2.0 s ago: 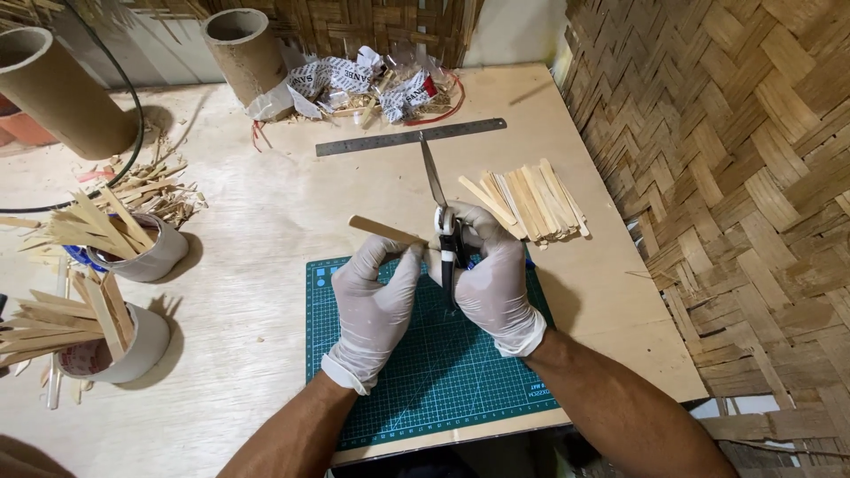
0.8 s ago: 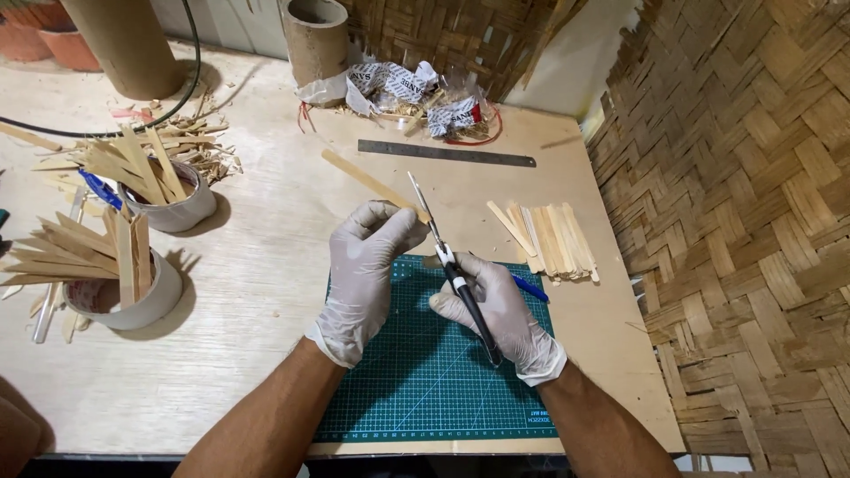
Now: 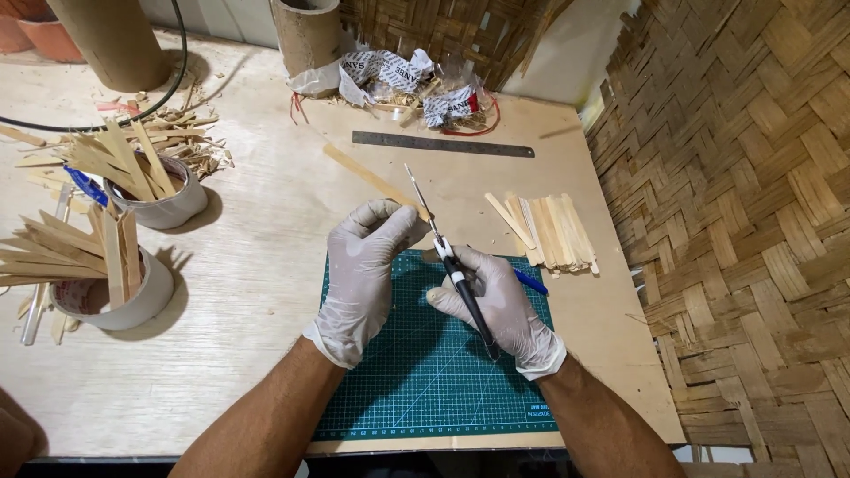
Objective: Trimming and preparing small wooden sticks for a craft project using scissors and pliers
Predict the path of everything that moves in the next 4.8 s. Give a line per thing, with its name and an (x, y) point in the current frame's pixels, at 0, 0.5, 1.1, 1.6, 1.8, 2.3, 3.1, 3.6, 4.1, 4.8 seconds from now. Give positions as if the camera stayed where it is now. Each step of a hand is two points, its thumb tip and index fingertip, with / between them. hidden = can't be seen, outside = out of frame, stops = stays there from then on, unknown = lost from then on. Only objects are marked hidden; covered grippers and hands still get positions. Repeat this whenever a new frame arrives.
wooden craft stick: (376, 181) (378, 188) (383, 189) (387, 180) (385, 178) (390, 157) (411, 168) (412, 170) (416, 165) (409, 163)
left hand: (417, 209)/(412, 213) (421, 215)/(412, 220) (430, 216)/(417, 221) (434, 207)/(432, 219) (439, 211)/(436, 222) (423, 216)/(423, 221) (434, 226)/(433, 232) (434, 222)/(431, 230) (436, 218)/(427, 230) (428, 213)/(423, 225)
right hand: (425, 294)/(429, 274) (423, 292)/(431, 269) (428, 290)/(442, 266) (435, 281)/(439, 265) (426, 283)/(438, 261) (444, 299)/(432, 271) (447, 310)/(433, 280) (442, 305)/(430, 285) (435, 302)/(429, 286) (432, 296)/(426, 272)

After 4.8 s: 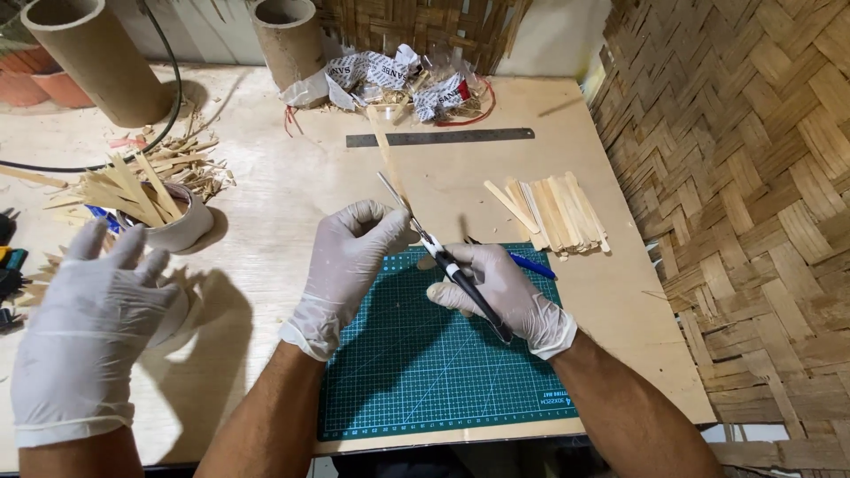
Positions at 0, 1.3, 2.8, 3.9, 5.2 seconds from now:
black and white scissors: (437, 250) (396, 315) (404, 325) stops
wooden craft stick: (389, 163) (324, 174) (409, 251) (449, 261) (477, 239)
left hand: (414, 211)/(412, 223) (350, 181)/(357, 185) (436, 239)/(424, 248) (478, 265)/(467, 246) (469, 263)/(469, 240)
right hand: (427, 292)/(422, 269) (425, 351)/(415, 291) (464, 240)/(466, 241) (494, 221)/(492, 227) (528, 206)/(530, 220)

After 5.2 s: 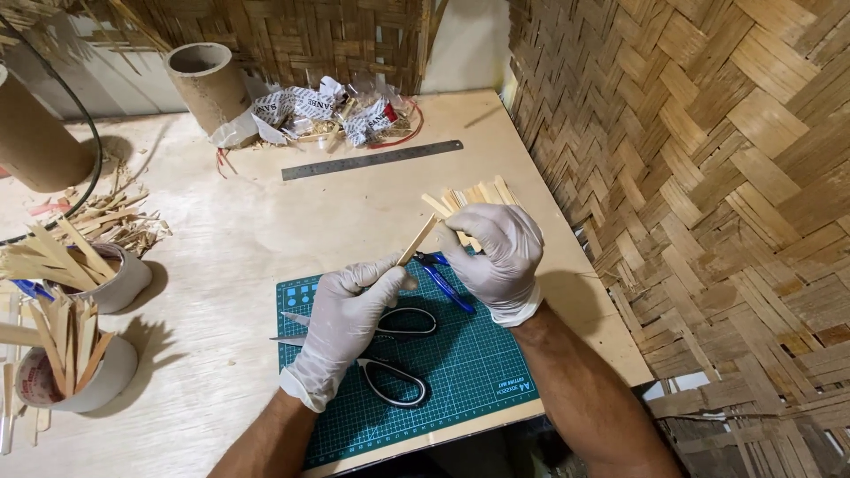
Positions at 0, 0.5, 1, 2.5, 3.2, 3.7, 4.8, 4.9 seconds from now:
wooden craft stick: (412, 248) (421, 251) (409, 267) (407, 284) (294, 214) (274, 211) (24, 225) (22, 236)
left hand: (407, 272)/(405, 250) (415, 280)/(417, 262) (402, 277)/(409, 254) (406, 292)/(389, 281) (296, 234)/(291, 240) (280, 216)/(275, 219) (33, 227)/(24, 228) (33, 238)/(16, 238)
right hand: (445, 212)/(448, 224) (452, 214)/(447, 231) (423, 253)/(420, 268) (436, 231)/(435, 229) (417, 276)/(435, 280) (398, 224)/(405, 225) (456, 200)/(466, 201) (461, 198)/(466, 200)

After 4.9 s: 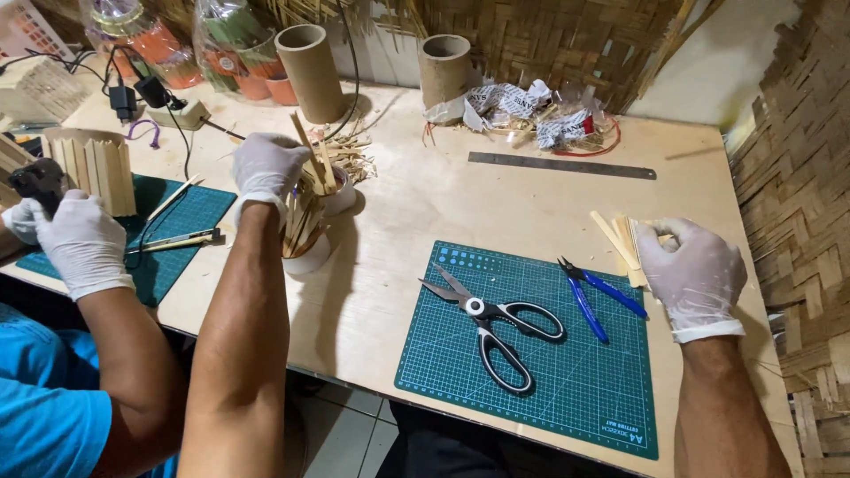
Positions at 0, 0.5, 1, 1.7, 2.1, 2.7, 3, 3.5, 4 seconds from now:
pale wooden craft stick: (614, 239) (614, 239) (614, 239) (533, 235) (526, 240) (442, 173) (396, 175) (375, 170) (373, 172)
left hand: (312, 149)/(303, 147) (358, 131)/(346, 132) (524, 252)/(525, 248) (524, 210)/(527, 198) (509, 197)/(518, 195) (451, 176)/(470, 179) (370, 162)/(393, 160) (363, 166)/(371, 154) (359, 161)/(369, 154)
right hand: (646, 225)/(650, 229) (701, 234)/(714, 249) (631, 261)/(638, 265) (534, 269)/(536, 261) (531, 275)/(536, 269) (506, 323)/(521, 325) (498, 368)/(515, 332) (511, 371)/(532, 322) (512, 368)/(533, 314)

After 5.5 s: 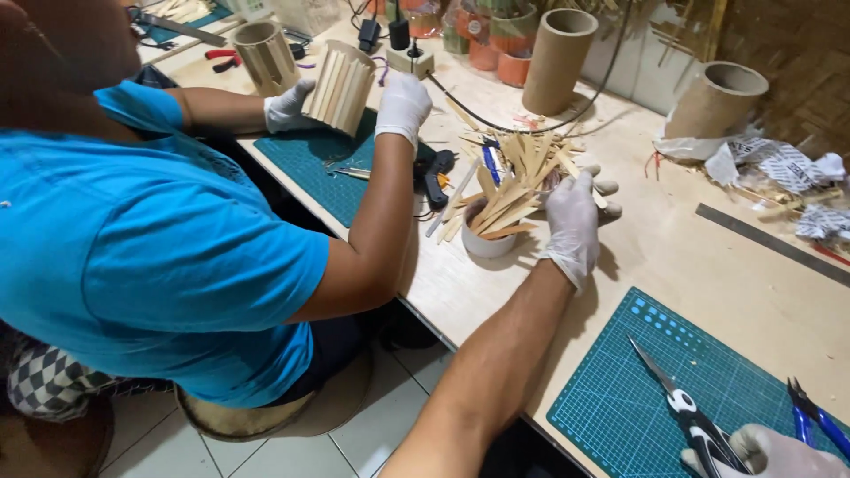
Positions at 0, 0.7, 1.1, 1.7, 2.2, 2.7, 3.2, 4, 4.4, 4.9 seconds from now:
black and white scissors: (683, 404) (675, 399) (689, 398) outside outside outside (776, 348) (764, 350) stops
pale wooden craft stick: (582, 181) (571, 174) (587, 174) (779, 293) (814, 326) (807, 318) (753, 233) (749, 229) (759, 233) (758, 239)
left hand: (590, 175)/(596, 168) (584, 177)/(589, 167) (598, 174)/(607, 165) (822, 338)/(800, 340) (809, 377)/(800, 370) (808, 359)/(799, 363) (769, 273)/(767, 294) (778, 277)/(773, 301) (786, 282)/(777, 308) (784, 289)/(777, 310)
right hand: (672, 407)/(727, 424) (671, 441)/(726, 474) (688, 450)/(736, 471) (814, 371)/outside (819, 373)/outside (794, 365)/(834, 373) (755, 375)/(731, 379) (739, 380)/(721, 393) (733, 378)/(721, 393) (731, 377)/(725, 398)

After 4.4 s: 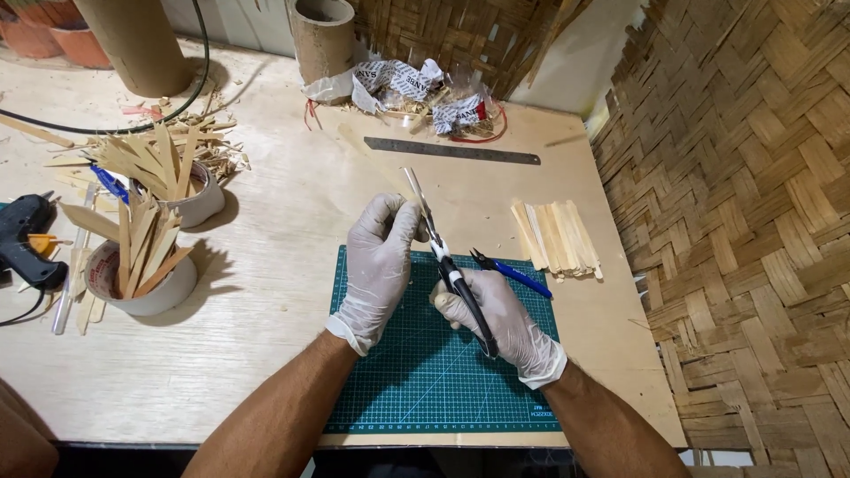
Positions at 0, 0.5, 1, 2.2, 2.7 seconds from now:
pale wooden craft stick: (380, 163) (384, 168) (377, 169) (380, 187) (383, 187)
left hand: (417, 196)/(423, 221) (421, 202)/(426, 221) (411, 203)/(420, 181) (406, 200)/(412, 222) (412, 201)/(415, 222)
right hand: (429, 292)/(432, 306) (428, 292)/(435, 308) (435, 298)/(448, 316) (433, 298)/(452, 317) (430, 295)/(465, 319)

